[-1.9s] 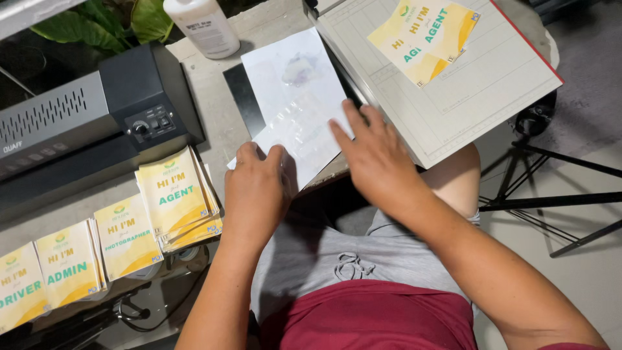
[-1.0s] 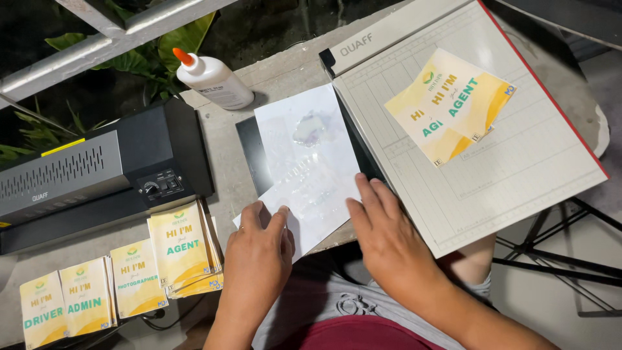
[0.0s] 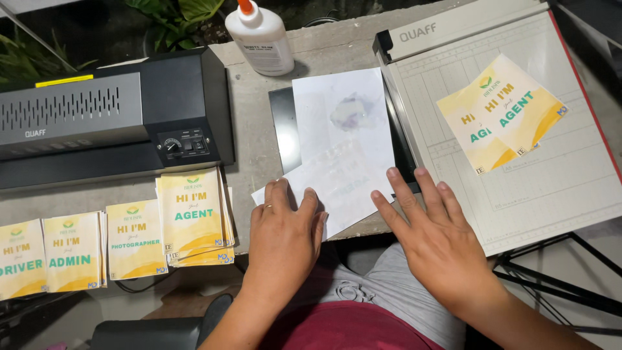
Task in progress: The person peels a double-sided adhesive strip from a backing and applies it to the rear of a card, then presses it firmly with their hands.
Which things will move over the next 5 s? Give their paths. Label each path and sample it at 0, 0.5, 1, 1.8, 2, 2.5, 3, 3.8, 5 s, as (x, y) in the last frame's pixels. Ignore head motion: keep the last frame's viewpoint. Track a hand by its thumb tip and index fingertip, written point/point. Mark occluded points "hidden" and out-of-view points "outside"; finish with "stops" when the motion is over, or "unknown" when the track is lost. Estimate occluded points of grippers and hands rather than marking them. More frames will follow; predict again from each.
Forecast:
right hand: (416, 233)/(373, 193) (391, 214)/(347, 176) (378, 208)/(333, 170) (393, 158)/(352, 126) (371, 143)/(346, 128) (338, 189)/(321, 176) (352, 189)/(323, 159) (377, 175)/(354, 143) (374, 202)/(339, 176)

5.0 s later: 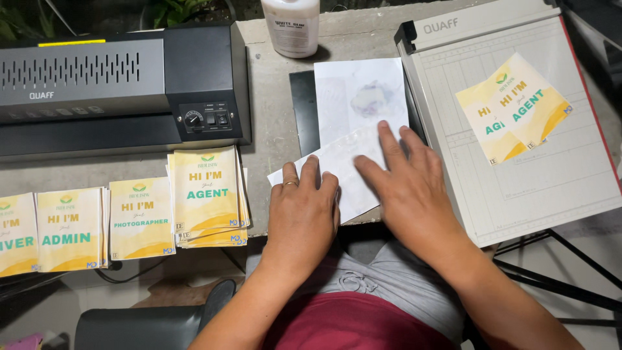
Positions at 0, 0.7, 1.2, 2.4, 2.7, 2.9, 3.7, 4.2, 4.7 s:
right hand: (393, 188)/(360, 161) (400, 132)/(371, 113) (393, 189)/(376, 177) (366, 216)/(360, 182) (359, 232)/(355, 188) (396, 199)/(409, 163) (377, 134)/(373, 118) (401, 187)/(379, 167) (405, 204)/(373, 159)

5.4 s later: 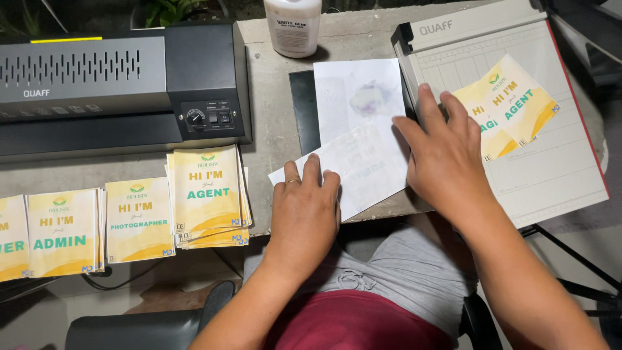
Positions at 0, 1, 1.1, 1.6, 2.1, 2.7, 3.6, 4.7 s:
right hand: (417, 146)/(397, 122) (386, 165)/(371, 150) (384, 172)/(365, 156) (400, 181)/(362, 150) (403, 165)/(375, 134) (413, 185)/(374, 159) (413, 176)/(383, 151) (415, 162)/(378, 132)

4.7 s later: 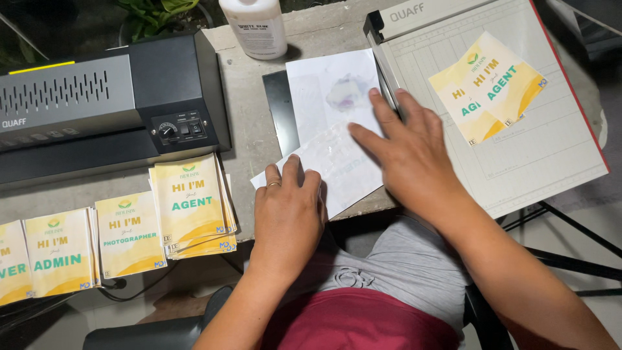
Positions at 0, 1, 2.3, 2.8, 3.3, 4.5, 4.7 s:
left hand: (315, 194)/(308, 184) (314, 194)/(308, 186) (306, 198)/(304, 185) (334, 240)/(325, 205) (307, 228)/(320, 196) (310, 220)/(312, 190) (311, 221)/(312, 191)
right hand: (394, 154)/(353, 127) (421, 198)/(385, 174) (409, 202)/(387, 193) (426, 204)/(404, 186) (377, 196)/(360, 186) (346, 169)/(327, 163) (340, 175)/(316, 165)

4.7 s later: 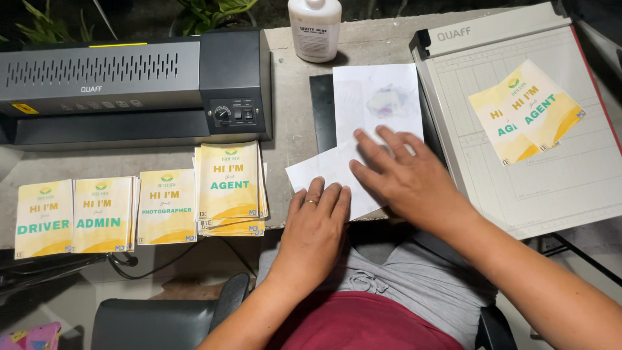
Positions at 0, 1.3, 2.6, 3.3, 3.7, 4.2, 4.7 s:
foldable yellow "Hi I'm your Agent" card with white back: (353, 178) (358, 177) (373, 210) (384, 218) (391, 221) (387, 226) (393, 229)
left hand: (341, 217)/(346, 188) (344, 221)/(349, 202) (335, 225)/(332, 218) (386, 244)/(383, 244) (394, 242)/(393, 242) (382, 235)/(387, 228) (411, 248)/(407, 216)
right hand: (375, 176)/(354, 163) (467, 163)/(454, 172) (411, 222)/(433, 172) (404, 233)/(429, 192) (408, 228)/(433, 186) (403, 229)/(420, 184) (407, 232)/(416, 198)

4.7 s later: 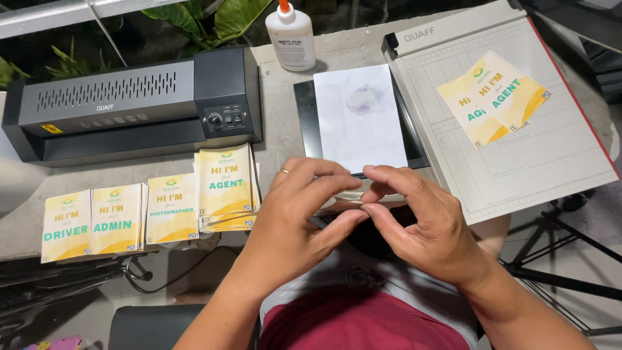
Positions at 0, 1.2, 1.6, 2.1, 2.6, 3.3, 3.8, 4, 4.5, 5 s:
foldable yellow "Hi I'm your Agent" card with white back: (352, 199) (366, 199) (363, 193) (366, 189) (363, 192) (428, 187) (483, 178) (489, 177) (480, 167) (487, 163)
left hand: (365, 213)/(360, 185) (354, 200)/(351, 203) (335, 195)/(337, 194) (359, 194)/(353, 188) (343, 188)/(350, 191) (412, 179)/(414, 179) (466, 168)/(466, 170) (462, 170)/(460, 175) (455, 175)/(441, 139) (475, 197)/(480, 176)
right hand: (369, 204)/(369, 170) (395, 196)/(402, 164) (406, 188)/(414, 157) (389, 187)/(385, 158) (558, 154)/(540, 141) (485, 139)/(479, 107) (510, 175)/(552, 124) (517, 170)/(557, 121) (529, 156)/(563, 116) (514, 169)/(517, 132)

